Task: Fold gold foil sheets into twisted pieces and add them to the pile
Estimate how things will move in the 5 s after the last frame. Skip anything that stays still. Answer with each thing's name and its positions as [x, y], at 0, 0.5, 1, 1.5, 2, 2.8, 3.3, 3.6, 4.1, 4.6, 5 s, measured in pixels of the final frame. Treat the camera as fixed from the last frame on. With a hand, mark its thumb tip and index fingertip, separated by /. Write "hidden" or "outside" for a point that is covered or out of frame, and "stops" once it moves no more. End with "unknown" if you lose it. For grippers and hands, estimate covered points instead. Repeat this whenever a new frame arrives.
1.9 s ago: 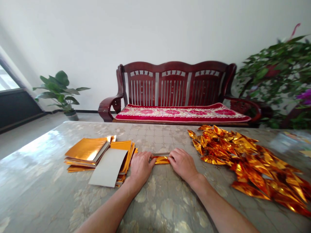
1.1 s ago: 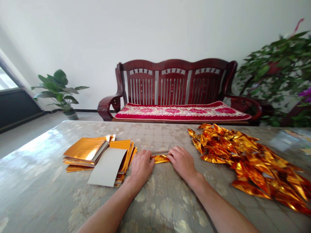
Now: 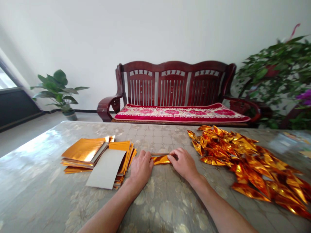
left hand: [151, 159]/[149, 160] [151, 159]/[150, 160] [151, 159]/[150, 159] [150, 159]/[149, 160] [150, 159]/[149, 160] [150, 158]/[148, 159] [150, 159]/[150, 156] [153, 160]/[155, 160] [157, 170]/[161, 162] [161, 178]/[157, 162] [157, 182]/[154, 162]
right hand: [170, 155]/[170, 157] [170, 157]/[171, 158] [168, 159]/[167, 156] [169, 159]/[167, 156] [168, 159]/[168, 155] [168, 158]/[167, 156] [167, 159]/[167, 158] [167, 159]/[166, 159] [167, 160]/[166, 161] [161, 175]/[158, 160] [167, 169]/[166, 155]

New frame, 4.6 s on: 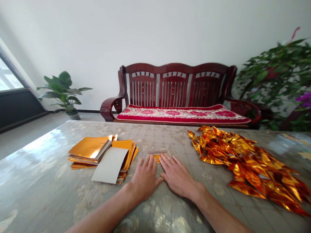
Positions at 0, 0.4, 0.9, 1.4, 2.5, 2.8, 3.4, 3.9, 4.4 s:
left hand: [162, 175]/[158, 160] [157, 178]/[155, 160] [157, 168]/[164, 168] [157, 161]/[163, 162] [156, 162]/[162, 163] [161, 161]/[162, 165] [159, 158]/[159, 153] stops
right hand: [162, 173]/[159, 158] [167, 167]/[166, 154] [165, 162]/[165, 166] [166, 161]/[167, 165] [164, 160]/[165, 164] [165, 163]/[165, 164] [164, 161]/[165, 164] [165, 159]/[166, 163] [165, 159]/[166, 162]

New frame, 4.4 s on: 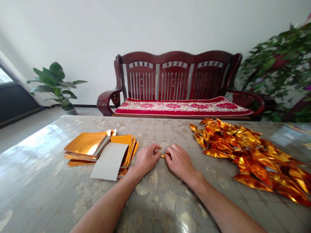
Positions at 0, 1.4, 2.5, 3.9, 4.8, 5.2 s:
gold foil sheet: [163, 155] [163, 155] [166, 154] [167, 151] [170, 156] [169, 158]
left hand: [159, 152]/[160, 149] [160, 154]/[160, 148] [159, 154]/[160, 147] [165, 163]/[166, 163] [170, 166]/[170, 169] [171, 167]/[172, 166]
right hand: [168, 153]/[168, 157] [167, 153]/[168, 156] [172, 152]/[172, 157] [169, 154]/[171, 154] [175, 150]/[176, 149] [174, 150]/[173, 150]

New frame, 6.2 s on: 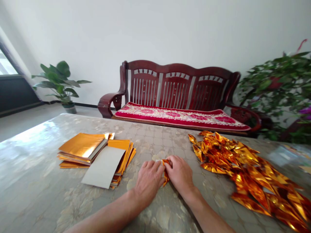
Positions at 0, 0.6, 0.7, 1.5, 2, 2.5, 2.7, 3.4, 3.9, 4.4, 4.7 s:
left hand: [164, 178]/[165, 169] [164, 177]/[162, 165] [164, 177]/[162, 165] [164, 177]/[162, 166] [165, 176]/[163, 166] [164, 176]/[163, 166] [165, 176]/[163, 166] [164, 177]/[165, 167] [166, 183]/[168, 180] [160, 177]/[160, 177] [163, 171]/[160, 174]
right hand: [168, 162]/[167, 163] [166, 163]/[164, 165] [166, 163]/[164, 166] [166, 165]/[164, 168] [167, 167]/[164, 170] [168, 169]/[165, 171] [168, 171]/[165, 172] [179, 169]/[167, 168] [172, 169]/[169, 175] [177, 172]/[174, 177] [176, 171]/[171, 175]

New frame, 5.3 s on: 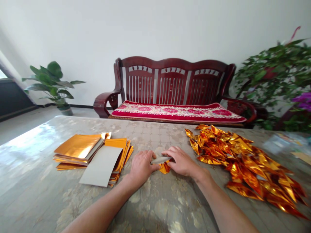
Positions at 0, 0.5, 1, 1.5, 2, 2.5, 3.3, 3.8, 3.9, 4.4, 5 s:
gold foil sheet: [164, 165] [164, 165] [164, 167] [166, 168] [165, 168] [164, 169] [161, 159] [157, 166] [156, 168] [152, 172] [160, 165]
left hand: [158, 166]/[154, 159] [158, 165]/[157, 159] [157, 162]/[158, 165] [159, 170]/[159, 171] [158, 173]/[158, 174] [161, 169]/[157, 163] [159, 155]/[156, 156] [162, 157]/[160, 161] [161, 157]/[159, 161] [162, 164]/[162, 161] [159, 159]/[160, 158]
right hand: [170, 162]/[162, 155] [170, 162]/[164, 158] [169, 160]/[166, 161] [171, 160]/[166, 164] [171, 161]/[171, 165] [171, 165]/[172, 164] [169, 161]/[172, 167] [158, 166]/[162, 172] [157, 167]/[161, 174] [159, 163]/[159, 162] [162, 157]/[164, 163]

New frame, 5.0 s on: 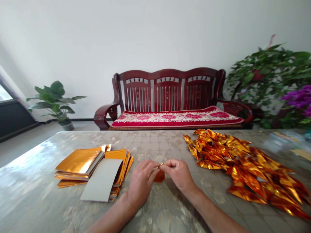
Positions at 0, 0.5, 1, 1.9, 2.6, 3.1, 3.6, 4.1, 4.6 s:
gold foil sheet: [159, 174] [158, 176] [158, 177] [158, 178] [158, 178] [159, 177] [158, 176] [164, 165] [164, 166]
left hand: [157, 167]/[159, 167] [158, 168]/[158, 178] [158, 169]/[159, 173] [158, 167]/[158, 174] [160, 165]/[158, 174] [160, 169]/[161, 173] [159, 168]/[160, 174] [155, 163]/[161, 159] [159, 170]/[164, 164]
right hand: [160, 166]/[163, 171] [161, 165]/[159, 162] [161, 165]/[160, 168] [163, 160]/[162, 167] [159, 164]/[161, 169] [160, 163]/[164, 168] [159, 167]/[162, 169] [169, 156]/[170, 160] [168, 158]/[169, 161]

